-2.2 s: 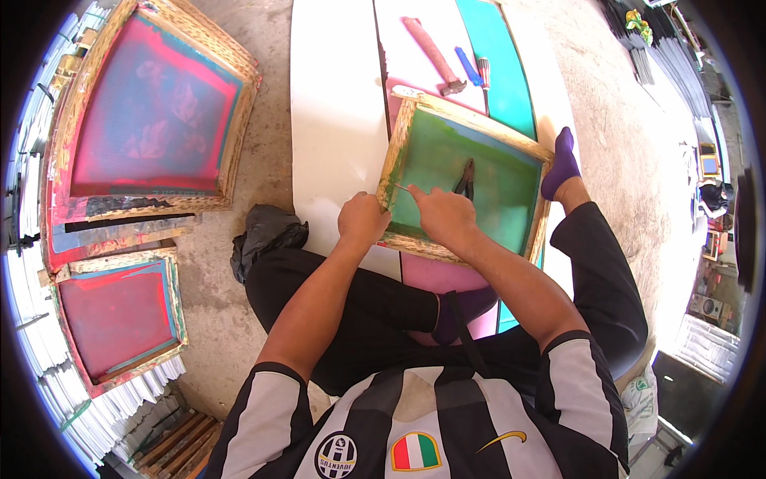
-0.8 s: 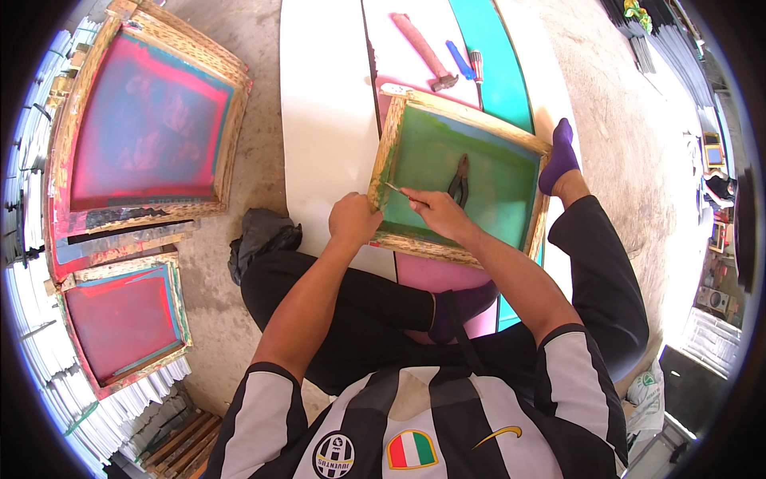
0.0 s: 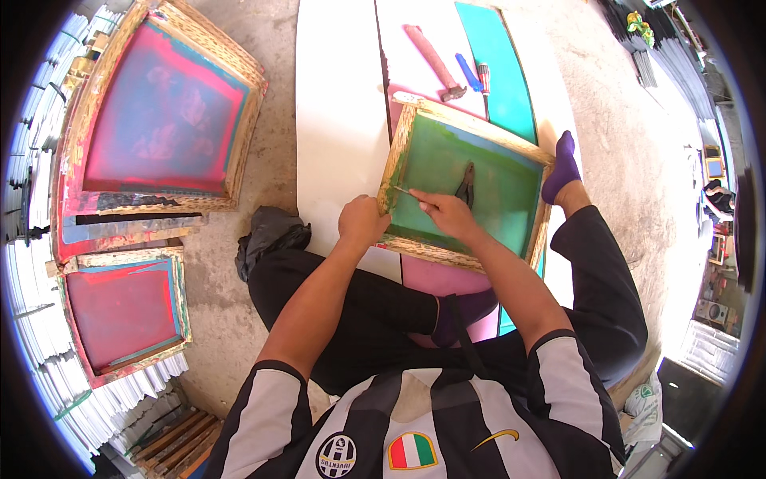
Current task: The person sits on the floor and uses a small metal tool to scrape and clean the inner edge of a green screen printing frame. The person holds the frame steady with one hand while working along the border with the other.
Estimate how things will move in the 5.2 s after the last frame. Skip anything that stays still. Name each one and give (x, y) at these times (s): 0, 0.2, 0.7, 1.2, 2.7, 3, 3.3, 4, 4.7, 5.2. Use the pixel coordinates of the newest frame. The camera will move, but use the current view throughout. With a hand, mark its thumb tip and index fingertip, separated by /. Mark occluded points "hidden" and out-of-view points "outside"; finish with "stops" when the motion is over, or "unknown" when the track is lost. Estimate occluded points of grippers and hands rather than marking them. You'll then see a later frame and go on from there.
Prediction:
wooden screen printing frame with green mesh: (466, 188) (463, 188) (464, 189) (465, 186) (461, 201) stops
small metal scraping tool: (409, 193) (412, 197) (420, 206) (417, 191) (412, 196) (411, 198) (411, 199) (410, 194) (407, 193) (414, 194)
left hand: (386, 219)/(372, 216) (386, 219)/(373, 216) (386, 220)/(372, 214) (385, 214)/(378, 201) (397, 231)/(381, 225) stops
right hand: (421, 204)/(411, 190) (419, 201)/(410, 194) (417, 200)/(406, 195) (420, 198)/(415, 189) (427, 215)/(416, 197) (430, 217)/(415, 198) (423, 217)/(412, 200) (426, 210)/(412, 194) (420, 203)/(409, 188) (431, 209)/(420, 194)

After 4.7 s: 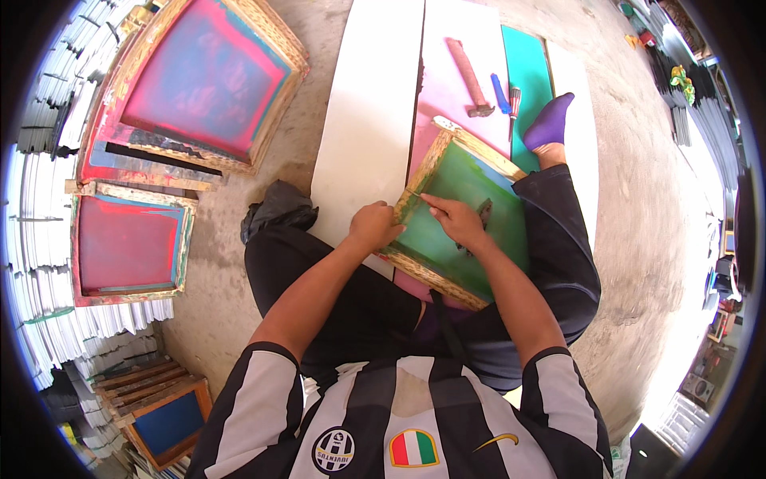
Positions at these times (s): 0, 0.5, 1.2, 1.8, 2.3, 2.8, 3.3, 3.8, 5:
right hand: (431, 209)/(424, 193) (440, 217)/(432, 201) (438, 220)/(426, 198) (436, 215)/(424, 198) (437, 208)/(425, 193) (436, 210)/(426, 195) (434, 211)/(426, 197) (436, 209)/(427, 194) (440, 226)/(431, 204)

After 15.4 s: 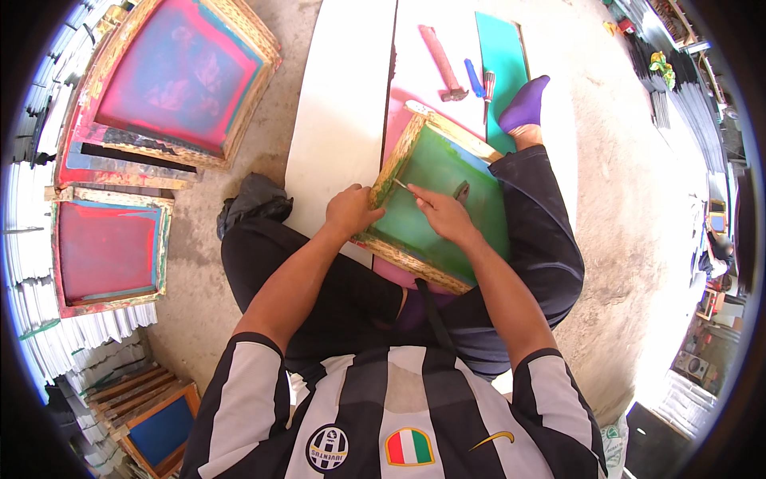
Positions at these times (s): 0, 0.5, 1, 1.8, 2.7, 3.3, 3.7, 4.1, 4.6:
right hand: (417, 200)/(409, 183) (413, 197)/(405, 180) (412, 200)/(403, 182) (411, 195)/(399, 181) (408, 190)/(399, 179) (408, 184)/(400, 176) (415, 189)/(408, 177) stops

